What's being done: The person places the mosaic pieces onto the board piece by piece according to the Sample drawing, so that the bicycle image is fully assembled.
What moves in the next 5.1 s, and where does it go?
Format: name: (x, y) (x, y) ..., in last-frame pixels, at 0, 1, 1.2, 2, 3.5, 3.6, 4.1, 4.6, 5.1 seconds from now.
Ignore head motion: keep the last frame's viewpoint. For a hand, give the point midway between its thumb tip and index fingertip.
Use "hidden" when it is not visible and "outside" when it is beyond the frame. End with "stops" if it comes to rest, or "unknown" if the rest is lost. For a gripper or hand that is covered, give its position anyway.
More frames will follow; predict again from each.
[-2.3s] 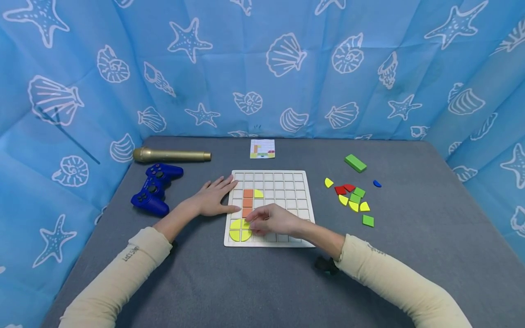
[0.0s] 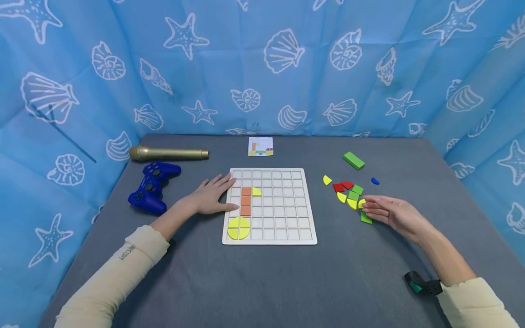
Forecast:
green square tile: (366, 219) (362, 219) (362, 220) (368, 218) (298, 215) (293, 216) (276, 218) (263, 221) (256, 222)
right hand: (371, 198) (368, 213) (366, 216) (367, 220) (304, 215) (299, 216) (282, 217) (268, 220) (263, 222)

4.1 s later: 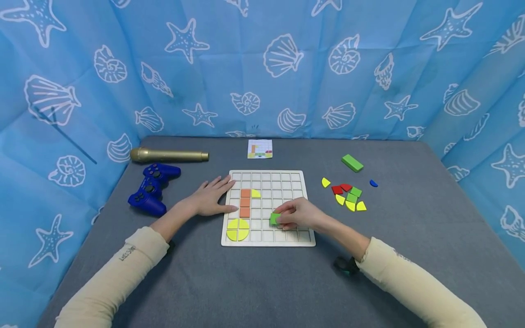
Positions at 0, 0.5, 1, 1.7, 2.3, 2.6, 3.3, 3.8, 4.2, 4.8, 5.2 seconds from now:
green square tile: (275, 220) (262, 223) (255, 224) stops
right hand: (281, 218) (267, 221) (262, 224) (268, 217) (313, 196) (334, 184) (365, 178) (362, 188) (360, 190) (360, 189) (365, 186)

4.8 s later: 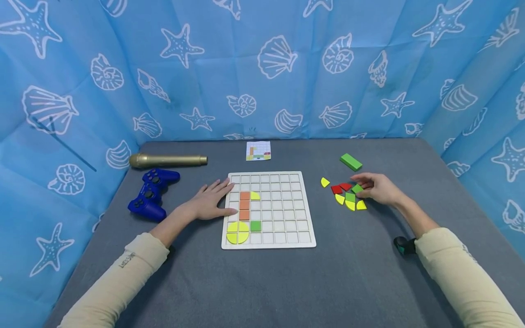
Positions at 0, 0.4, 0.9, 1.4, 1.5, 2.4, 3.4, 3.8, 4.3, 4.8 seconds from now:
green square tile: (357, 189) (359, 184) (350, 179) (328, 188) (325, 190) (289, 213) (272, 222) (269, 223) stops
right hand: (358, 187) (363, 185) (355, 179) (333, 188) (331, 189) (293, 211) (276, 222) stops

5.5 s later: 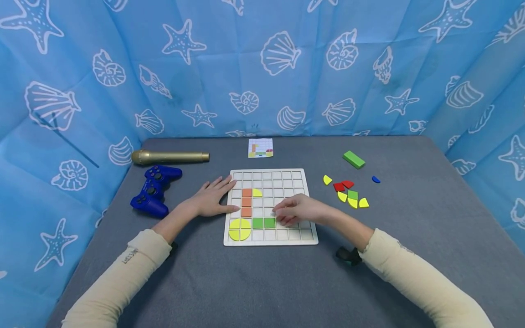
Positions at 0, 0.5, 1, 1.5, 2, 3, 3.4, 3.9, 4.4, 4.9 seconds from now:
green square tile: (353, 195) (353, 195) (353, 195) (353, 195) (353, 195) (353, 195) (353, 193) (353, 193) (354, 189) (341, 189)
right hand: (281, 213) (305, 200) (339, 182) (361, 177) (360, 184) (359, 192) (356, 193) (354, 192) (355, 190) (346, 187)

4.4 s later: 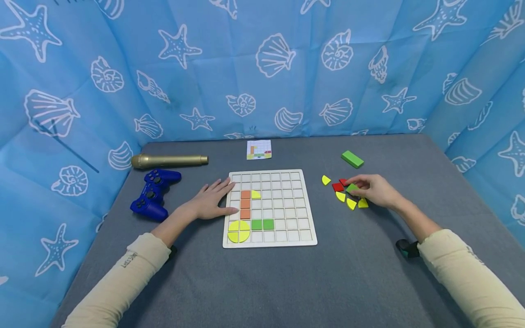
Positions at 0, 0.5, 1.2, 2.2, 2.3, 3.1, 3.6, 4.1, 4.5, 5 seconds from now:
green square tile: (352, 189) (339, 189) (307, 207) (281, 222) stops
right hand: (354, 189) (344, 187) (313, 205) (287, 221) (287, 222) (287, 218) (304, 209) (339, 185) (372, 170) (383, 168)

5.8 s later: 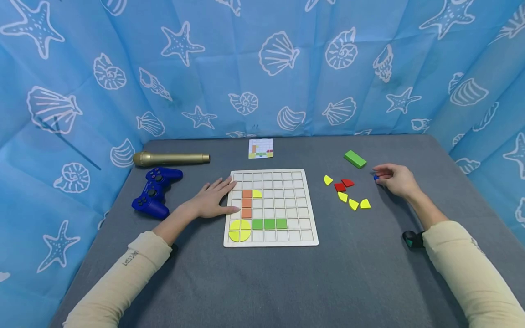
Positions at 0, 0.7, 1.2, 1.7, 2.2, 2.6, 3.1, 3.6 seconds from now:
small blue tile: (377, 178) (378, 176) (365, 179) (343, 186) (323, 196) (307, 208) (288, 223) (277, 230)
right hand: (381, 175) (381, 176) (369, 178) (348, 187) (329, 197) (313, 208) (295, 223) (285, 230)

